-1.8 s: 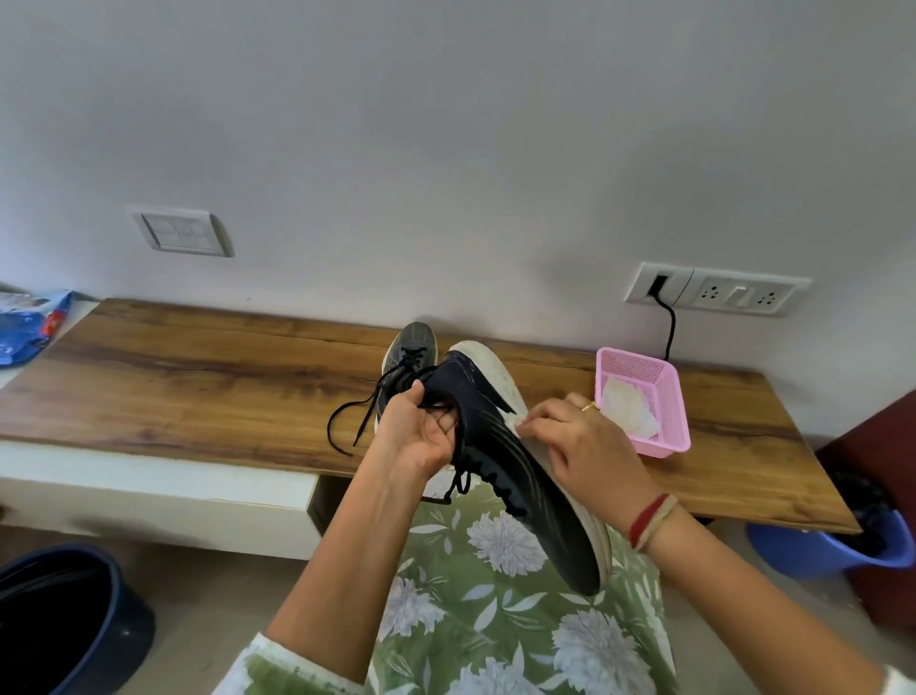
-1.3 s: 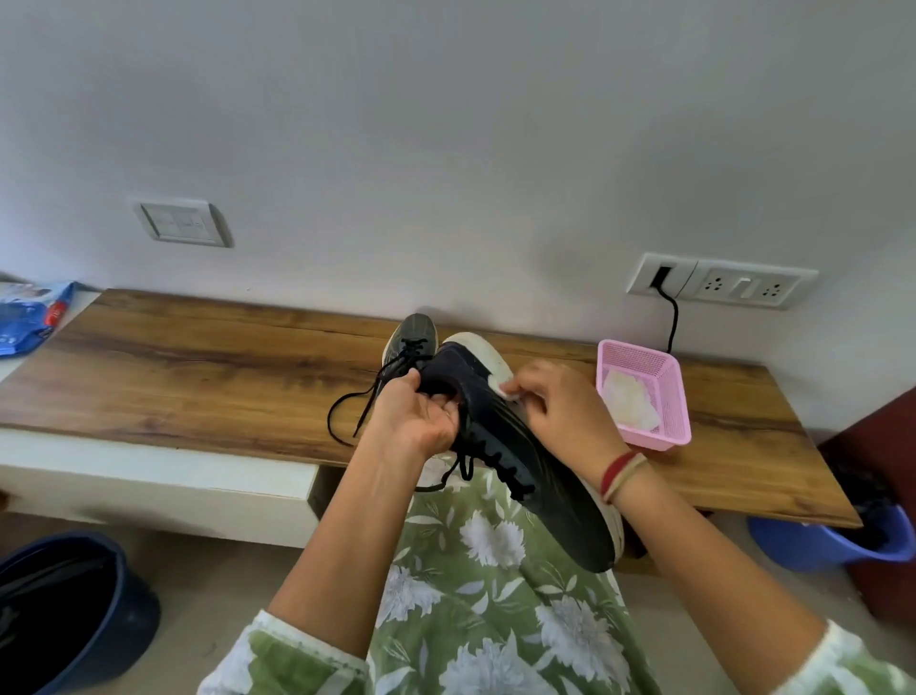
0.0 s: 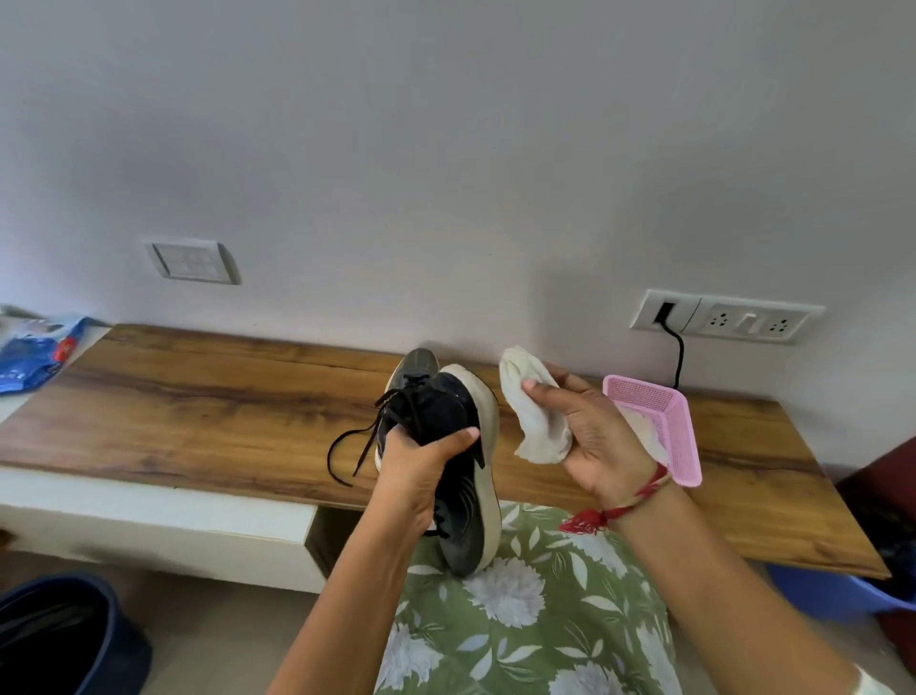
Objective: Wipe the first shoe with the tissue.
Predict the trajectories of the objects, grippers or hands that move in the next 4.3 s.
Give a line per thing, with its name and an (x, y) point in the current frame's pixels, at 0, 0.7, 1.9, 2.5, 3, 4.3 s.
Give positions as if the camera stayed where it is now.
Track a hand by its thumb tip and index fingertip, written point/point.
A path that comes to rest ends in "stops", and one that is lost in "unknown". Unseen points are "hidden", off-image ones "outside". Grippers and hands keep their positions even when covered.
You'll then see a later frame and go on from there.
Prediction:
black and grey sneaker with white sole: (461, 466) (480, 500) (506, 516) (481, 484) (468, 486) (474, 496)
crumpled white tissue: (532, 407) (438, 375) (491, 429) (510, 424) (523, 489) (472, 460)
left hand: (477, 432)/(449, 409) (424, 401)/(433, 404) (435, 419)/(437, 428) (412, 424)/(413, 435) (402, 430)/(407, 438) (463, 451)/(425, 482)
right hand: (522, 385)/(522, 364) (462, 398)/(438, 385) (505, 456)/(481, 442) (525, 429)/(503, 424) (535, 492)/(516, 495) (480, 460)/(461, 464)

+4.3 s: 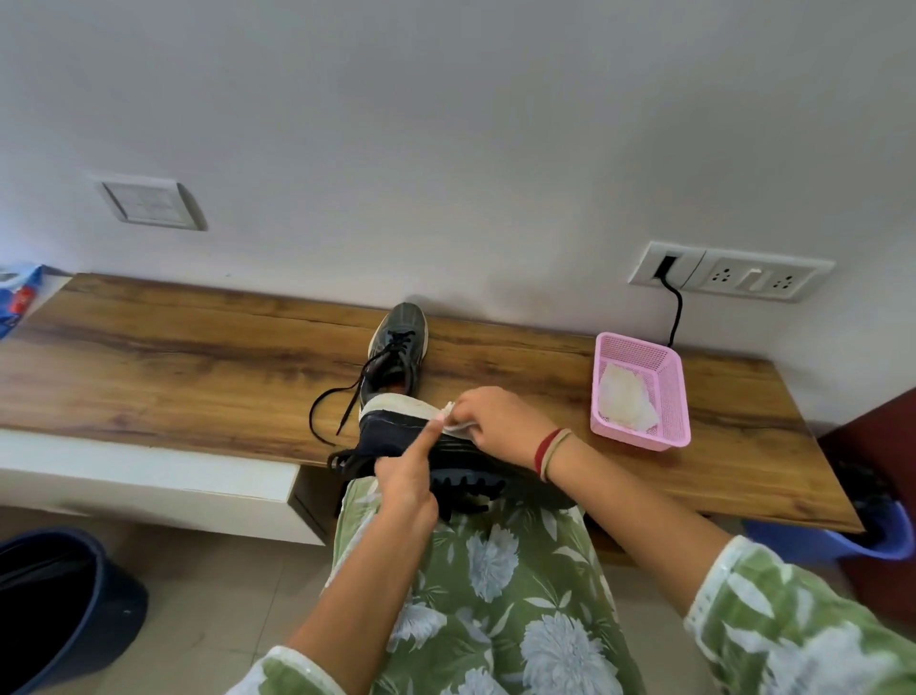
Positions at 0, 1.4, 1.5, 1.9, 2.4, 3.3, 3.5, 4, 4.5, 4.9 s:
black and grey sneaker with white sole: (458, 459) (473, 456) (474, 456) (474, 449) (475, 443) stops
crumpled white tissue: (457, 423) (552, 441) (569, 448) (508, 421) (579, 424) (516, 416) (558, 430) (555, 433) (552, 428) (584, 442)
left hand: (446, 413)/(408, 443) (460, 440)/(451, 458) (466, 442)/(451, 458) (482, 470)/(452, 460) (485, 457)/(448, 470) (478, 452)/(442, 465) (479, 446)/(447, 456) (478, 449)/(452, 449) stops
right hand: (465, 423)/(445, 426) (564, 443)/(540, 445) (583, 445)/(561, 453) (526, 423)/(496, 423) (599, 425)/(574, 418) (541, 418)/(507, 416) (580, 437)/(551, 427) (582, 448)/(551, 424) (577, 434)/(547, 414) (604, 449)/(576, 430)

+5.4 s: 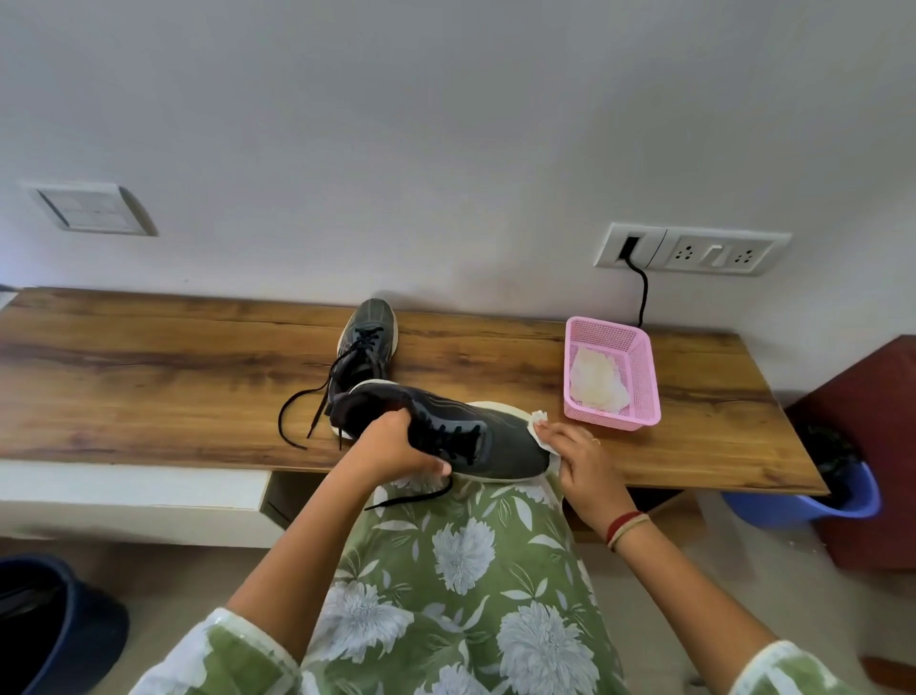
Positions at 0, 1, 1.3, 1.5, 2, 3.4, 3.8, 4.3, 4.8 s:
black and grey sneaker with white sole: (447, 434) (470, 347) (460, 379) (451, 409) (457, 417) (453, 420) (452, 420) (447, 423) (436, 429)
crumpled white tissue: (541, 430) (598, 370) (524, 313) (486, 315) (475, 338) (517, 414) (467, 356) (489, 447) (482, 449)
left hand: (447, 466)/(421, 431) (464, 363)/(457, 357) (452, 388)/(450, 397) (438, 407)/(433, 413) (448, 422)/(447, 423) (443, 428)/(444, 425) (440, 430)/(442, 426) (434, 431)/(437, 424) (421, 418)/(428, 421)
right hand: (566, 455)/(536, 423) (614, 360)/(594, 335) (538, 319)/(516, 296) (507, 322)/(485, 301) (494, 349)/(468, 336) (517, 403)/(501, 400) (482, 370)/(463, 353) (502, 441)/(481, 436) (503, 470)/(480, 456)

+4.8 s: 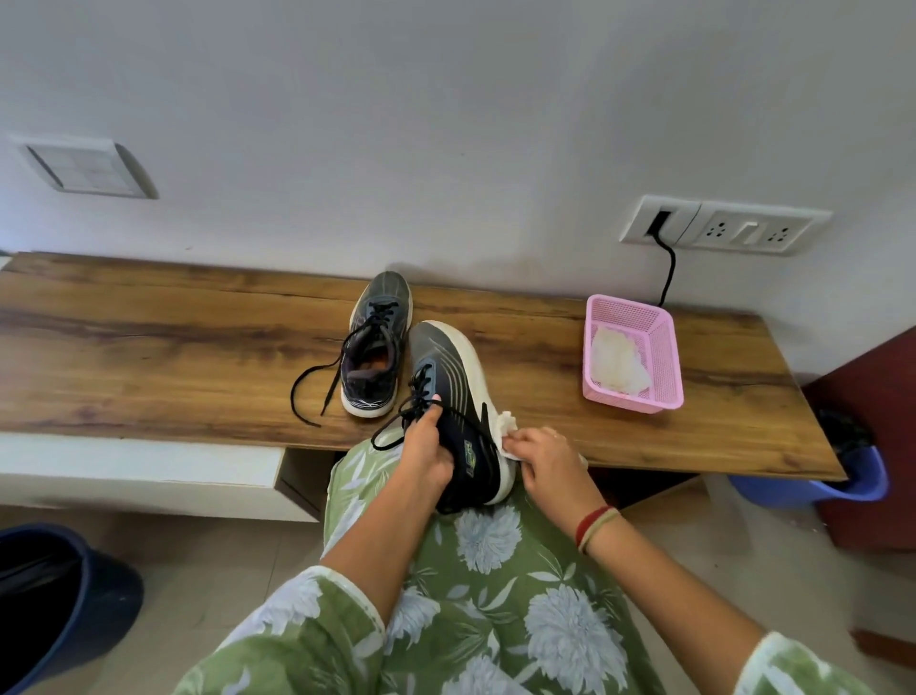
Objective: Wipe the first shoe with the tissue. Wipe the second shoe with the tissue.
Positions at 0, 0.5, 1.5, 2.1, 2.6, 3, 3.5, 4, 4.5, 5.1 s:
black and grey sneaker with white sole: (455, 410) (452, 412) (457, 409) (472, 371) (490, 350) (495, 346) stops
black and grey sneaker with white sole: (376, 345) (376, 345) (376, 345) (376, 345) (376, 345) (376, 345) (379, 340) (381, 332) (438, 395) (450, 423)
crumpled white tissue: (505, 433) (502, 420) (508, 472) (556, 484) (550, 491) (549, 486) (542, 485) (537, 483) (571, 476) (560, 466)
left hand: (441, 398)/(447, 401) (440, 398)/(449, 399) (445, 393)/(457, 402) (483, 360)/(459, 370) (516, 343)/(497, 344) (526, 341)/(508, 346) (411, 359)/(384, 348) (381, 322)/(373, 326) (433, 360)/(441, 375) (440, 400)/(450, 418)
right hand: (528, 455)/(503, 439) (520, 441)/(496, 416) (527, 480)/(512, 464) (554, 476)/(557, 470) (543, 485)/(547, 473) (546, 485)/(545, 480) (537, 473)/(539, 462) (539, 476)/(538, 453) (574, 478)/(572, 442) (555, 492)/(572, 427)

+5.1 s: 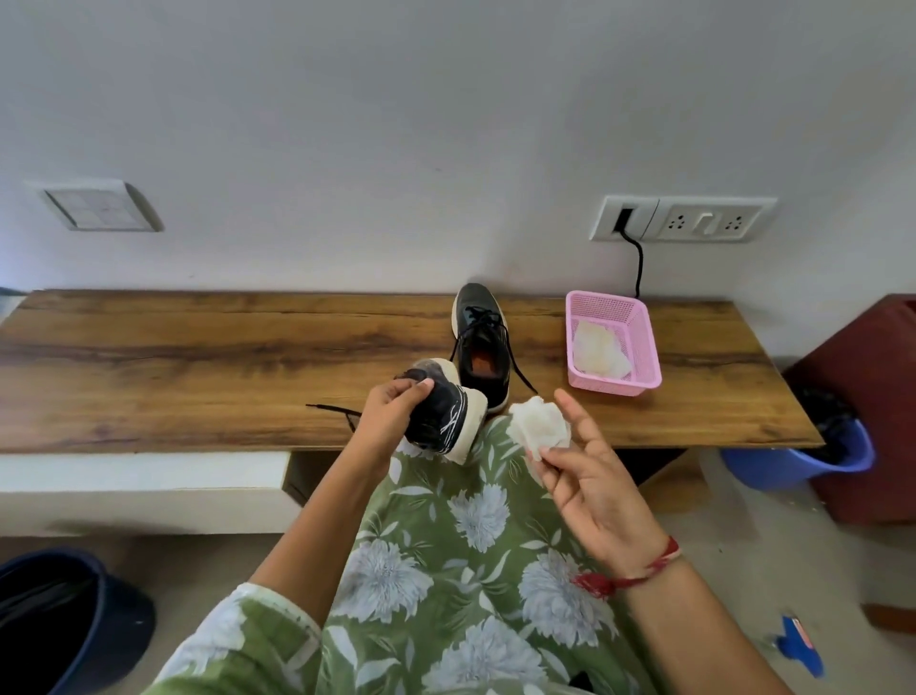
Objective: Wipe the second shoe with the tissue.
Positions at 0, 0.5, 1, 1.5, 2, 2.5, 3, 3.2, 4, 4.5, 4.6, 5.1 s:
black and grey sneaker with white sole: (442, 410) (444, 419) (436, 417) (448, 418) (448, 421) (450, 421) (449, 420) (447, 421) (451, 421) (450, 419) (456, 414) (470, 416)
crumpled white tissue: (540, 427) (535, 427) (500, 393) (482, 390) (476, 407) (479, 393) (477, 399) (468, 424) (476, 409) (475, 428) (501, 418) (510, 416)
left hand: (430, 382)/(440, 397) (431, 414)/(431, 437) (417, 424)/(409, 454) (437, 418)/(417, 446) (435, 422)/(412, 457) (438, 422)/(413, 458) (439, 421)/(414, 455) (437, 421)/(414, 457) (439, 419)/(418, 454) (440, 414)/(420, 446) (448, 398)/(431, 435) (480, 416)/(479, 415)
right hand: (536, 449)/(548, 393) (548, 446)/(533, 407) (491, 389)/(490, 379) (488, 378)/(468, 380) (472, 405)/(458, 409) (480, 390)/(469, 372) (475, 397)/(467, 381) (467, 425)/(459, 410) (476, 404)/(464, 386) (471, 425)/(458, 406) (488, 393)/(477, 372) (508, 417)/(494, 384)

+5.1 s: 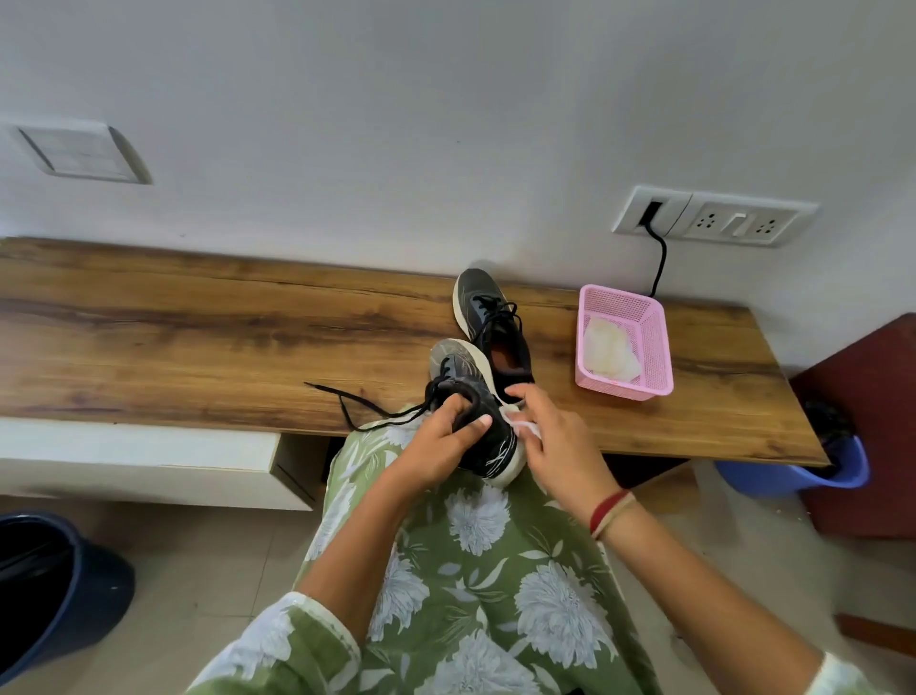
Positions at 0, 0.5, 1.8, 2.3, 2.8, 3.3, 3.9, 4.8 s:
black and grey sneaker with white sole: (474, 413) (478, 411) (476, 395) (467, 398) (464, 419) (462, 419) (452, 417) (455, 417)
crumpled white tissue: (520, 423) (530, 420) (497, 416) (472, 457) (487, 410) (511, 400) (463, 454) (463, 467)
left hand: (487, 419)/(485, 417) (492, 409)/(492, 415) (486, 370)/(494, 374) (467, 393)/(476, 388) (468, 416)/(461, 426) (464, 432)/(467, 448) (445, 426)/(453, 426) (447, 420)/(455, 432)
right hand: (518, 423)/(505, 386) (531, 414)/(532, 370) (506, 446)/(491, 425) (485, 480)/(463, 464) (483, 384)/(483, 369) (504, 384)/(499, 371) (476, 476)/(452, 459) (484, 476)/(456, 465)

